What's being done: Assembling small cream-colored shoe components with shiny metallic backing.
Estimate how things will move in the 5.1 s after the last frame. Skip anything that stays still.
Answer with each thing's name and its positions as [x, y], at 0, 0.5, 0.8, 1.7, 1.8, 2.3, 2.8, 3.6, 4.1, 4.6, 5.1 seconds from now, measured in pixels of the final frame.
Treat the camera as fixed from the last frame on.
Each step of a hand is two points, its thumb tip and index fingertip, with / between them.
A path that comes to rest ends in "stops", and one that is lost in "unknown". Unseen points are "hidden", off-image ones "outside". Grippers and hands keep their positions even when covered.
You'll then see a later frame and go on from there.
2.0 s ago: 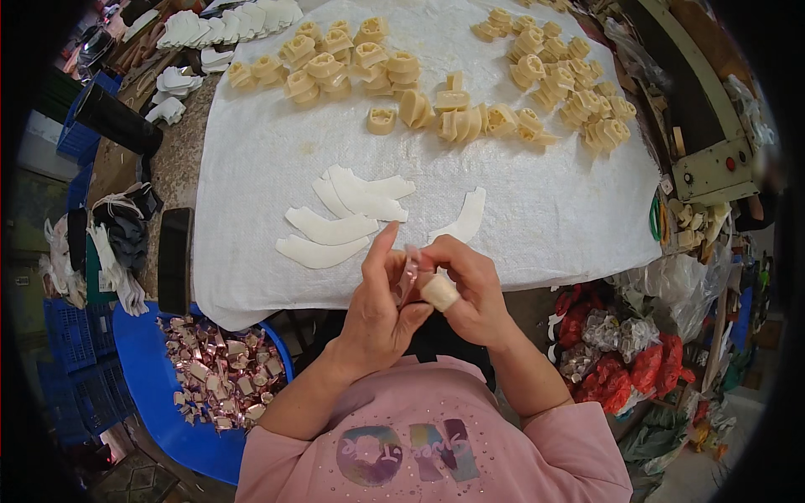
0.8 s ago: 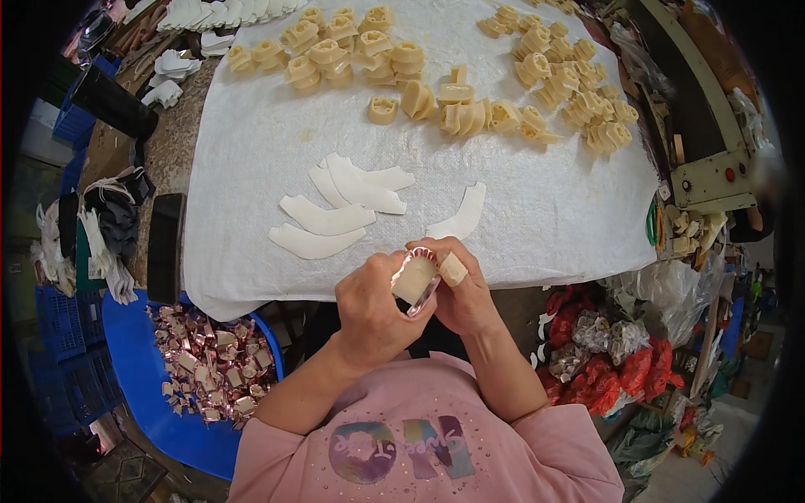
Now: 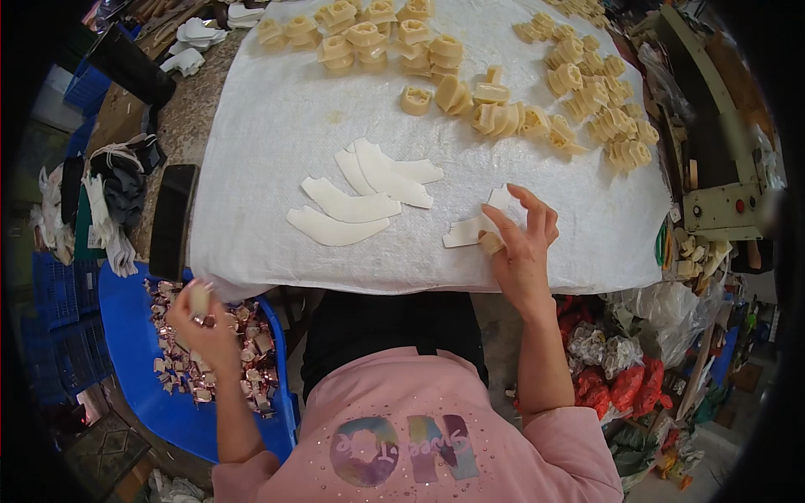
curved white strip with metallic backing: [484, 223] [437, 218] [415, 233] [423, 243] [421, 242] [414, 244] [405, 253] [418, 265] [438, 268] [444, 261] [450, 253]
cream plastic heel block: hidden hidden hidden [499, 225] [503, 229] [459, 276] [446, 275] [433, 263] [447, 271] [440, 284] [428, 274]
left hand: [212, 300]/[191, 288] [318, 286]/[316, 255] [403, 225]/[430, 210] [403, 236]/[425, 223] [402, 236]/[426, 225] [410, 249]/[443, 234] [409, 262]/[442, 242] [412, 270]/[417, 257] [424, 277]/[431, 252] [442, 280]/[429, 288] [415, 287]/[419, 287]
right hand: [490, 237]/[486, 212] [462, 239]/[467, 218] [516, 199]/[527, 173] [508, 242]/[511, 211] [513, 241]/[515, 215] [458, 274]/[484, 258] [453, 271]/[468, 261] [454, 288]/[454, 284] [456, 287]/[451, 276] [445, 303]/[442, 291] [466, 285]/[464, 257]

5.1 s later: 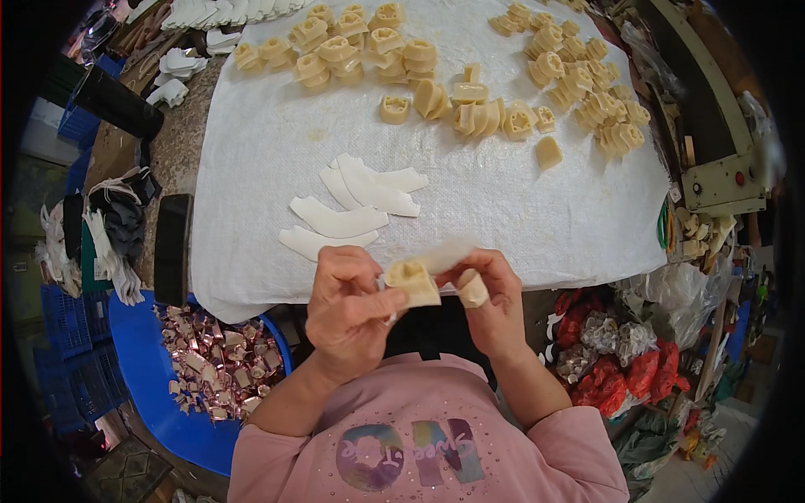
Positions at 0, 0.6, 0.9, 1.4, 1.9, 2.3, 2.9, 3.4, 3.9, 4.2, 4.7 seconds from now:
curved white strip with metallic backing: [434, 260] [445, 272] [445, 296] [448, 296] [439, 292] [445, 283] [419, 281] [416, 280] [413, 279] [411, 278] [428, 281]
cream plastic heel block: [413, 283] [439, 279] [439, 297] [442, 289] [436, 282] [436, 279] [424, 292] [437, 322] [431, 293] [417, 277] [429, 279]
left hand: [403, 296]/[402, 297] [424, 299]/[432, 295] [420, 299]/[418, 303] [427, 300]/[425, 299] [430, 284]/[424, 277] [436, 290]/[429, 288] [421, 291]/[425, 242] [425, 314]/[426, 250] [418, 287]/[413, 242] [372, 277]/[396, 217] [438, 303]/[430, 254]
right hand: [453, 290]/[451, 262] [461, 287]/[439, 270] [450, 288]/[437, 268] [438, 274]/[424, 249] [445, 277]/[444, 268] [470, 279]/[449, 258] [428, 305]/[433, 265] [423, 299]/[413, 297] [432, 298]/[409, 265] [450, 276]/[425, 236] [453, 257]/[442, 261]

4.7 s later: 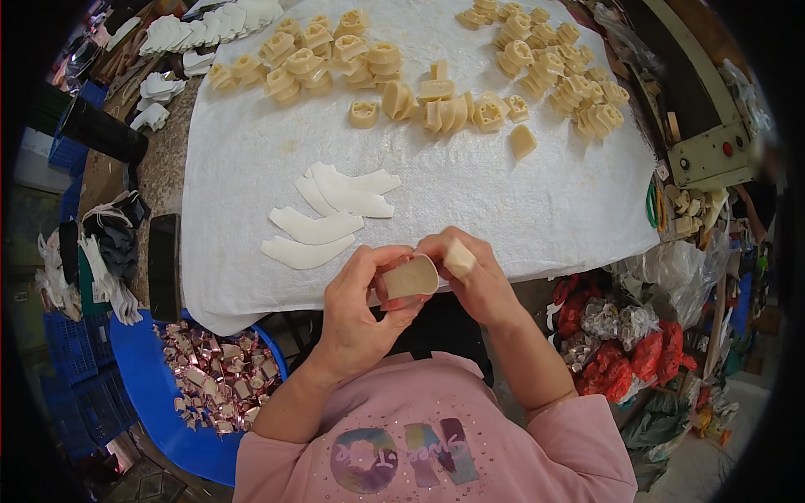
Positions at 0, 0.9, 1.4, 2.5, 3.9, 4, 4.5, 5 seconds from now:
curved white strip with metallic backing: [407, 280] [408, 284] [387, 276] hidden hidden hidden hidden hidden
cream plastic heel block: [409, 278] [409, 284] [387, 276] hidden hidden hidden hidden hidden
curved white strip with metallic backing: [314, 229] [314, 229] [314, 229] [307, 230] [345, 249] [347, 248] [360, 251] [349, 269]
cream plastic heel block: [522, 141] [522, 141] [522, 141] [522, 141] [521, 141] [520, 144] [465, 211] [394, 290]
left hand: [420, 301]/[407, 253] [427, 282]/[400, 264] [403, 270]/[373, 263] [269, 292]/[265, 273] [337, 245]/[361, 229] [343, 247]/[365, 229] [342, 249]/[374, 231] [353, 271]/[386, 249]
right hand: [430, 254]/[421, 260] [427, 257]/[405, 252] [407, 258]/[388, 246] [352, 243]/[334, 223] [527, 157]/[540, 152] [524, 158]/[534, 151] [478, 229]/[463, 198] [407, 283]/[410, 273]

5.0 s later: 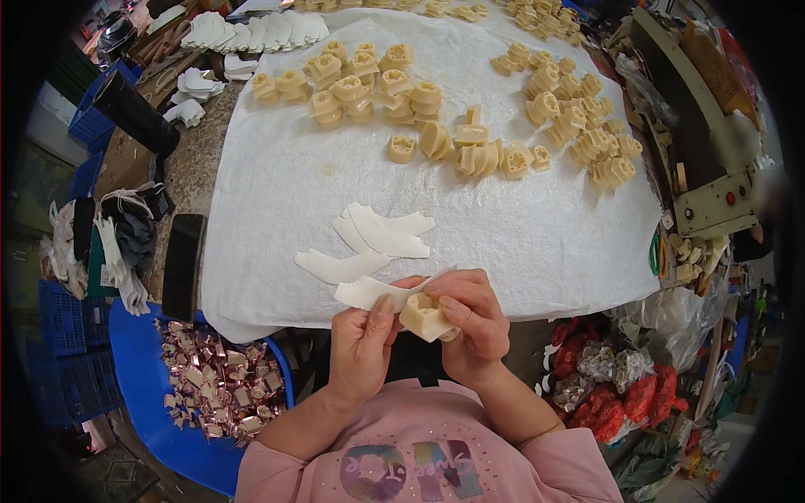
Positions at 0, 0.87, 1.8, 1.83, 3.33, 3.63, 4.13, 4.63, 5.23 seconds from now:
curved white strip with metallic backing: [384, 294] [395, 293] [420, 322] [419, 322] [431, 303] [443, 335] [437, 311] [434, 308] [448, 311]
cream plastic heel block: [425, 317] [419, 297] [430, 318] [430, 318] [430, 308] [440, 334] [434, 311] [430, 297] [444, 312]
left hand: [384, 296]/[414, 279] [375, 298]/[388, 282] [422, 320]/[417, 315] [424, 319]/[417, 316] [413, 320]/[418, 320] [419, 332]/[413, 340] [424, 317]/[418, 310] [426, 303]/[421, 296] [434, 322]/[430, 324]
right hand: [431, 312]/[442, 303] [435, 308]/[432, 298] [431, 332]/[429, 325] [431, 333]/[428, 327] [446, 316]/[431, 301] [447, 320]/[430, 292] [442, 295]/[429, 264] [439, 303]/[442, 293] [449, 317]/[437, 274]

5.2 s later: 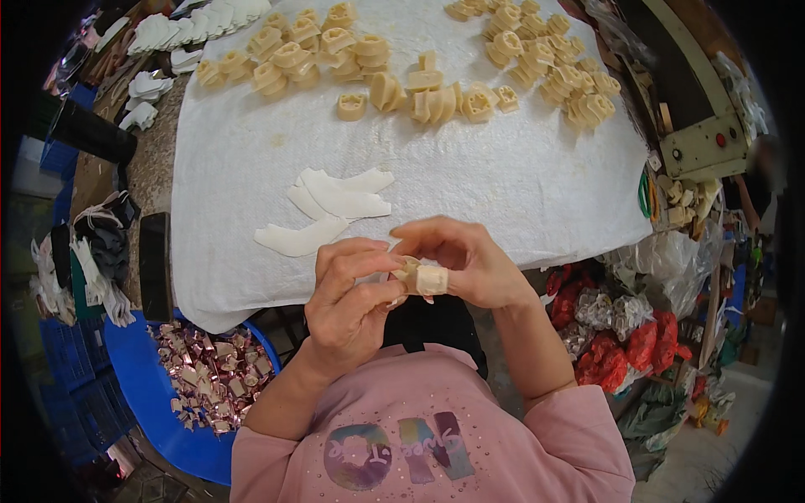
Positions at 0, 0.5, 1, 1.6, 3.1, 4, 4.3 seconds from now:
curved white strip with metallic backing: [409, 273] [400, 280] hidden hidden [380, 278] stops
cream plastic heel block: [405, 274] [402, 291] [409, 302] hidden [390, 270] [394, 285] [387, 276]
left hand: [403, 286]/[396, 288] [384, 282]/[401, 239] [390, 297]/[392, 228] [377, 269]/[381, 234] [340, 240]/[390, 227] [364, 260]/[382, 229] [347, 253]/[375, 220]
right hand: [417, 279]/[400, 233] [401, 309]/[400, 250] [393, 266]/[382, 274] [398, 283]/[374, 256] [395, 293]/[397, 270] [396, 302]/[391, 276] [394, 275]/[399, 250]

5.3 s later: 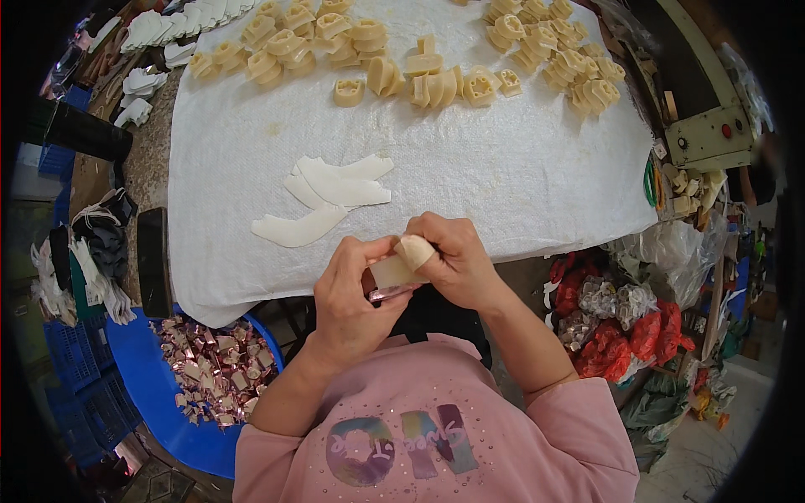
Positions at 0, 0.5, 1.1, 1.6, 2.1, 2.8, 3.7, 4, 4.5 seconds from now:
curved white strip with metallic backing: [391, 279] [400, 268] [387, 257] [386, 249] [220, 308] hidden hidden hidden hidden
cream plastic heel block: [392, 273] [401, 265] [387, 257] [387, 252] [221, 310] hidden hidden hidden hidden
curved white strip with metallic backing: [298, 230] [298, 230] [298, 230] [298, 230] [294, 232] [345, 185] [378, 245] [367, 245] [359, 240]
cream plastic heel block: [508, 82] [508, 82] [508, 82] [508, 82] [508, 82] [508, 82] [516, 76] [516, 112] [475, 193]
left hand: [409, 281]/[392, 245] [425, 268]/[390, 248] [406, 253]/[370, 241] [390, 271]/[379, 258] [220, 319]/[212, 305] [314, 268]/[335, 242] [370, 250]/[388, 221] [346, 241]/[375, 221] [341, 240]/[368, 220]
right hand: [400, 249]/[406, 249] [413, 237]/[395, 238] [405, 236]/[392, 223] [386, 275]/[386, 246] [338, 242]/[321, 218] [391, 216]/[373, 194] [530, 88]/[526, 73] [523, 118]/[519, 98] [476, 209]/[474, 172]

